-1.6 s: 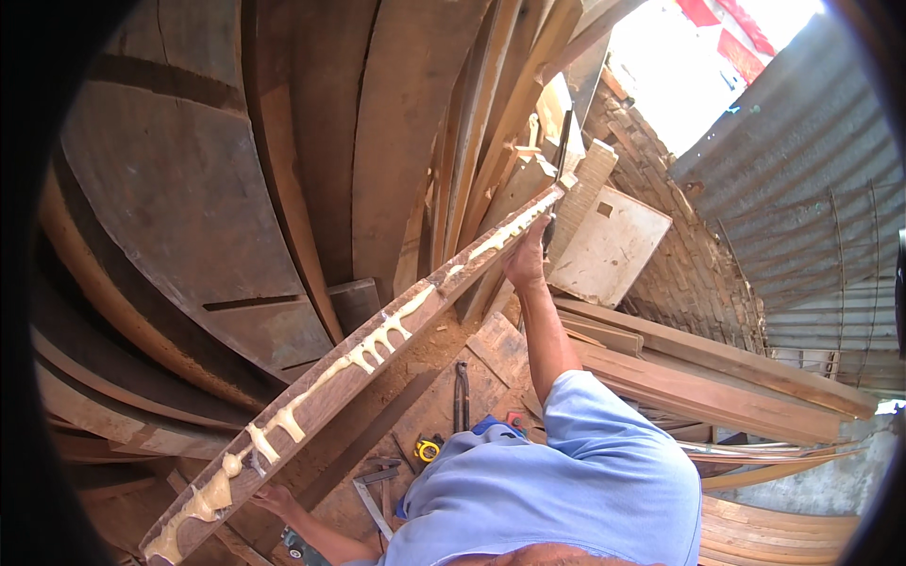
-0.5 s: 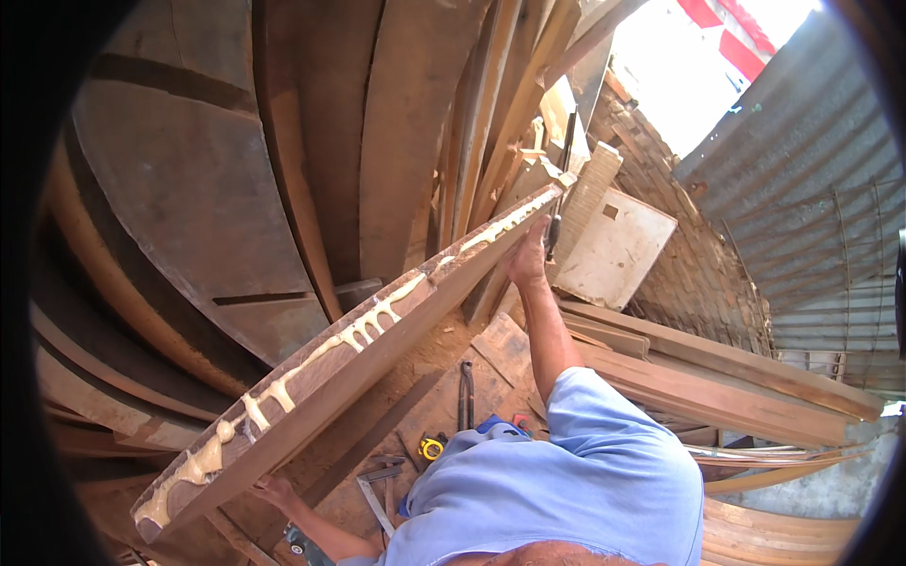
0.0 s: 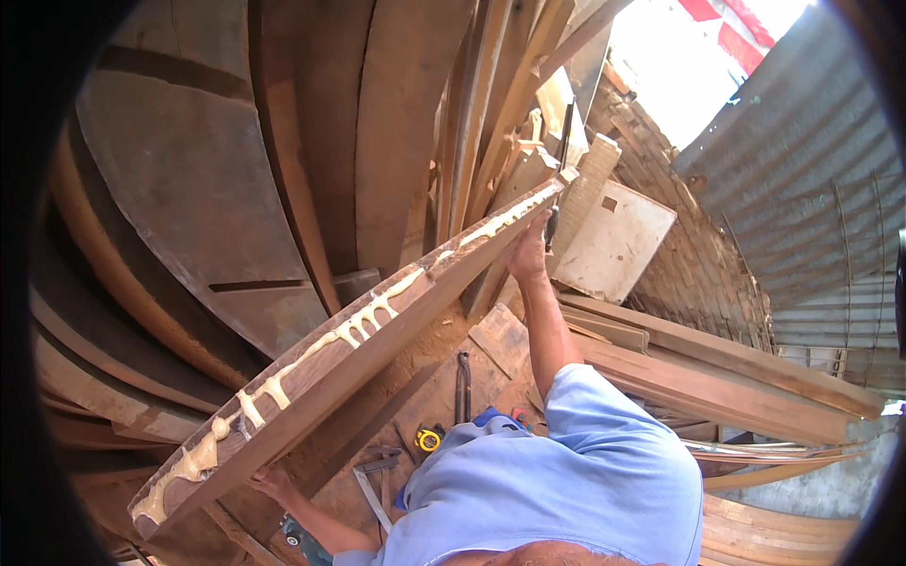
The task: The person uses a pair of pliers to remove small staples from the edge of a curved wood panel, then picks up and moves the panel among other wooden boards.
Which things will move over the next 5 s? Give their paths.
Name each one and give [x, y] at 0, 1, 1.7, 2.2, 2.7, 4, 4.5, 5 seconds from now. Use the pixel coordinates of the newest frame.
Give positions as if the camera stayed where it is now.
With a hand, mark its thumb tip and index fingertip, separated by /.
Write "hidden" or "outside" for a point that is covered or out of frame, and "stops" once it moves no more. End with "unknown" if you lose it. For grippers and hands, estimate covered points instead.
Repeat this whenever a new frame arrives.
wood panel with glued edge: [361, 361] [350, 303] [396, 292] [394, 268] [425, 278] [407, 286] [373, 314] [348, 403]
left hand: [260, 469]/[237, 457] [274, 449]/[273, 439] [290, 438]/[285, 431] [284, 422]/[281, 421] [305, 416]/[298, 414] [290, 374]/[274, 377] [281, 400]/[222, 419] outside
right hand: [545, 213]/[516, 196] [529, 199]/[509, 211] [510, 225]/[503, 248] [506, 222]/[493, 236] [516, 230]/[494, 241] [534, 236]/[522, 234] [493, 244]/[470, 245] [419, 311]/[391, 312]

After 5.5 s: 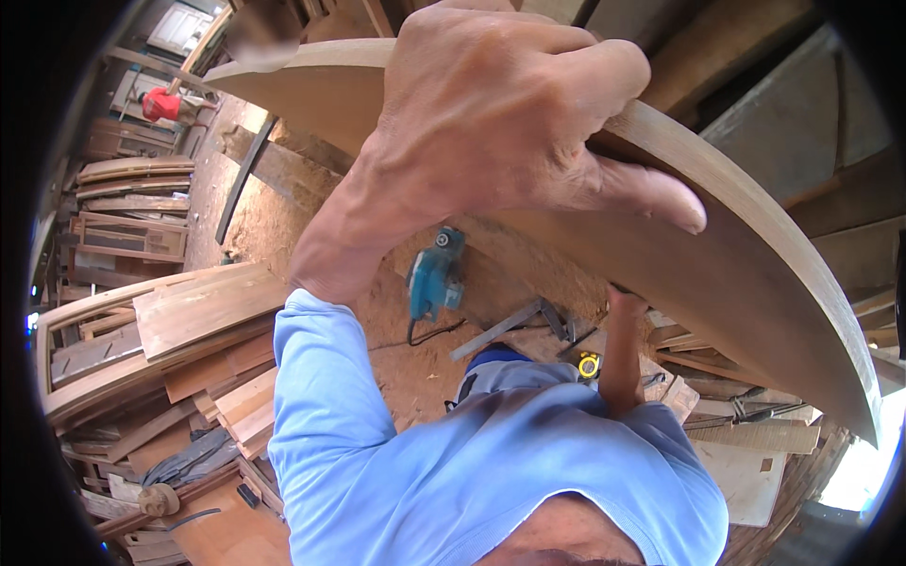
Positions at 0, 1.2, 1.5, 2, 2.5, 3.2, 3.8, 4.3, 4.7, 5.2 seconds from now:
wood panel with glued edge: [616, 243] [522, 186] [482, 164] [370, 138] [408, 139] [451, 193] [433, 187] [444, 160] [425, 159] [501, 170]
left hand: [696, 202]/[593, 94] [444, 110]/[378, 63] [376, 135]/[316, 85] [344, 140]/[293, 103] [381, 109]/[331, 81] [482, 181]/[433, 136] [526, 224]/[507, 190] [605, 268]/[600, 262] [644, 261]/[653, 228] [367, 169]/[345, 155]
right hand: [661, 280]/[648, 260] [611, 237]/[593, 230] [580, 204]/[566, 195] [534, 224]/[520, 234] [545, 102]/[581, 52] [602, 228]/[621, 201] [633, 281]/[642, 265] [633, 277]/[629, 269] [504, 168]/[510, 121] [639, 193]/[644, 174]

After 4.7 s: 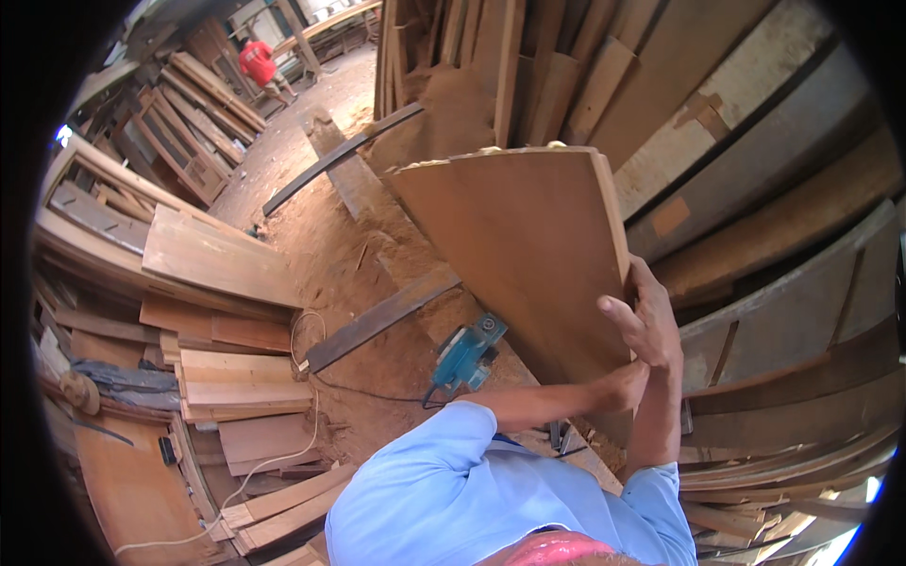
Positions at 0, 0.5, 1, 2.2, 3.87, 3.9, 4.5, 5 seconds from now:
wood panel with glued edge: [524, 255] [588, 291] [666, 364] [692, 474] [711, 419] [716, 419] [719, 429] [702, 444]
black-handled pliers: [603, 502] [603, 502] [603, 502] [603, 502] [597, 498] [600, 497] [612, 506] [753, 537]
left hand: [656, 397]/[671, 372] [489, 242]/[476, 220] [593, 252]/[587, 216] [666, 383]/[673, 355] [698, 290]/[709, 280] [699, 289]/[709, 279] [699, 294]/[713, 278] [689, 329]/[691, 305]
right hand: [605, 294]/[616, 259] [685, 342]/[689, 329] [747, 426]/[754, 416] [777, 506]/[784, 503] [570, 490]/[576, 499] [570, 489]/[576, 498] [603, 501]/[605, 501] [706, 564]/[720, 547]

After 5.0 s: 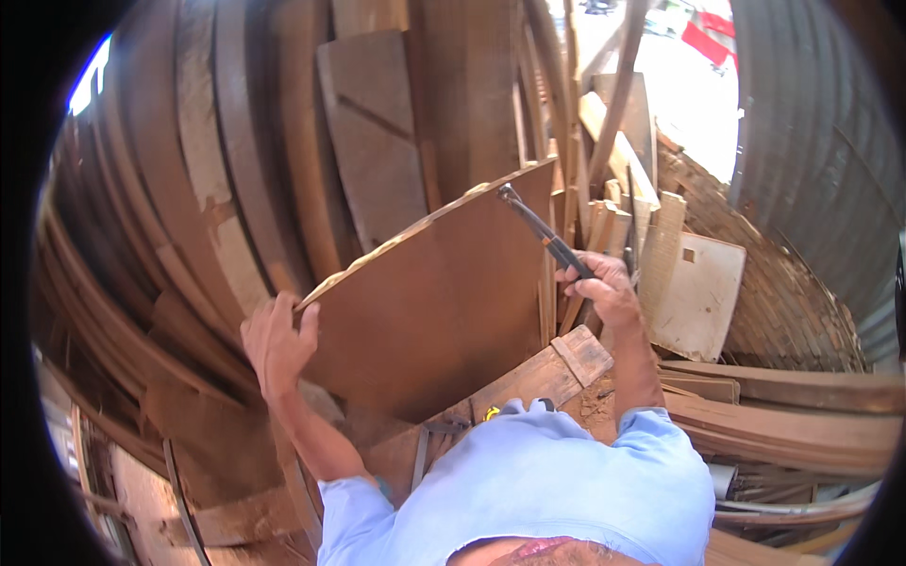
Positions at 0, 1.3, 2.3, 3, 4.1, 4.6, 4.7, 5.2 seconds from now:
wood panel with glued edge: [432, 304] [397, 306] [369, 319] [379, 320] [382, 320] [388, 320] [389, 323] [411, 314]
black-handled pliers: [546, 236] [463, 256] [441, 259] [451, 167] [392, 166] [396, 165] [390, 168] [399, 167]
left hand: [311, 313]/[296, 306] [395, 278]/[386, 267] [385, 281]/[382, 274] [386, 264]/[374, 246] [388, 279]/[377, 258] [390, 281]/[380, 260] [389, 282]/[379, 262] [388, 291]/[378, 277]
right hand: [582, 285]/[563, 271] [511, 234]/[485, 244] [465, 213]/[422, 193] [419, 103]/[433, 73] [358, 98]/[362, 100] [364, 94]/[371, 112] [358, 79]/[356, 114] [374, 73]/[360, 111]

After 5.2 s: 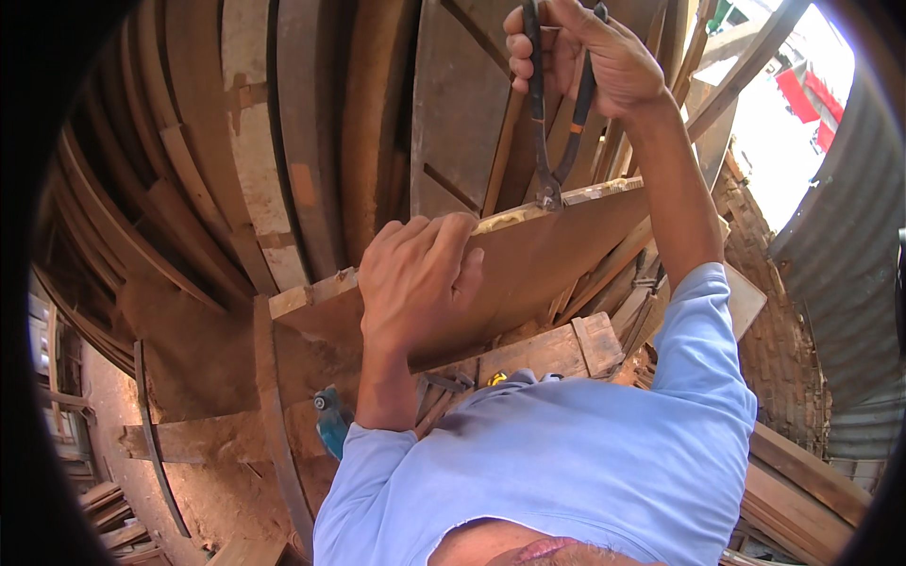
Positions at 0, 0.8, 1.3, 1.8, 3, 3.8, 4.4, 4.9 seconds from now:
wood panel with glued edge: [495, 290] [496, 292] [485, 281] [487, 295] [516, 284] [497, 297] [505, 290] [452, 318]
black-handled pliers: [559, 113] [490, 141] [496, 141] [543, 116] [566, 88] [550, 144] [549, 136] [513, 163]
small metal staple: hidden hidden hidden hidden hidden [450, 227] [447, 209] [328, 226]
left hand: [470, 251]/[465, 233] [490, 243]/[464, 237] [475, 221]/[456, 209] [484, 243]/[465, 227] [481, 226]/[459, 201] [448, 224]/[442, 223] [445, 219]/[440, 207] [213, 269]/[224, 237]
right hand: outside/[518, 18] [378, 120]/[422, 121] [447, 105]/[435, 130] outside/[486, 30] outside [616, 51]/[583, 12] [597, 69]/[567, 31] [535, 114]/[503, 94]

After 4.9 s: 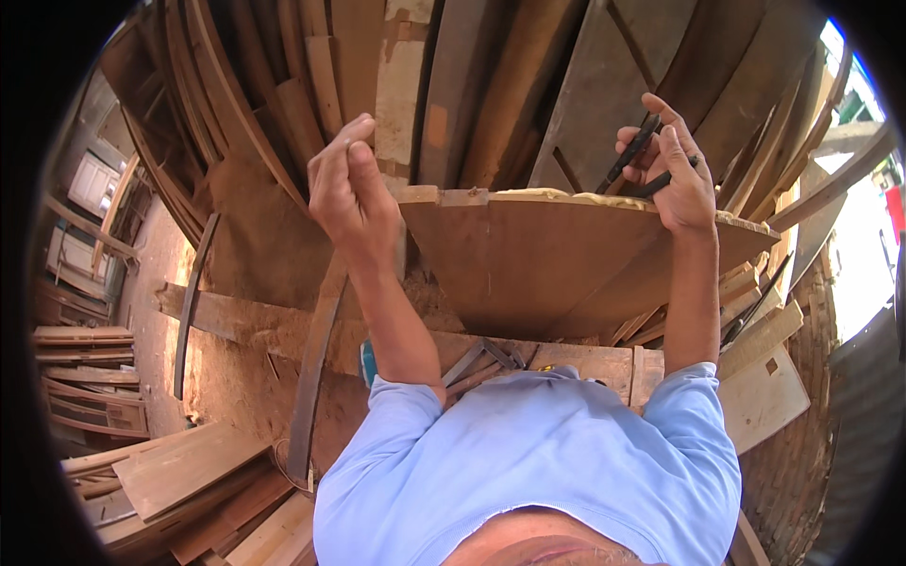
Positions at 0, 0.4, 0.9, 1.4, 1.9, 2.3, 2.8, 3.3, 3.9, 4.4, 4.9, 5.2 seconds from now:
wood panel with glued edge: [552, 266] [552, 262] [527, 264] [527, 269] [526, 270] [524, 266] [521, 265] [525, 278] [531, 282] [524, 274] [515, 261] [502, 275]
black-handled pliers: [640, 163] [612, 111] [497, 110] [463, 115] [465, 114] [450, 119] [434, 132] [414, 134] [438, 130] [418, 140] [394, 174] [399, 175]
small metal staple: [467, 153] [387, 144] [447, 161] [464, 172] [461, 174] [404, 151] [409, 163] [400, 168] [393, 160] [387, 160] hidden hidden
left hand: [358, 139]/[374, 122] [396, 148]/[420, 152] [449, 162]/[463, 155] [457, 174]/[463, 168] [450, 166]/[460, 169] [409, 154]/[431, 169] [412, 165]/[428, 179] [398, 171]/[425, 183] [398, 164]/[424, 176] [392, 164]/[423, 177] [396, 163]/[414, 164] [426, 153]/[442, 159]
right hand: [670, 127]/[646, 102] [708, 49]/[661, 15] outside outside/[398, 6] outside/[422, 26] [361, 28]/[380, 35] [330, 69]/[343, 84] [309, 67]/[334, 93] outside/[347, 36] [294, 54]/[319, 92] [256, 165]/[314, 170] [273, 138]/[314, 147]

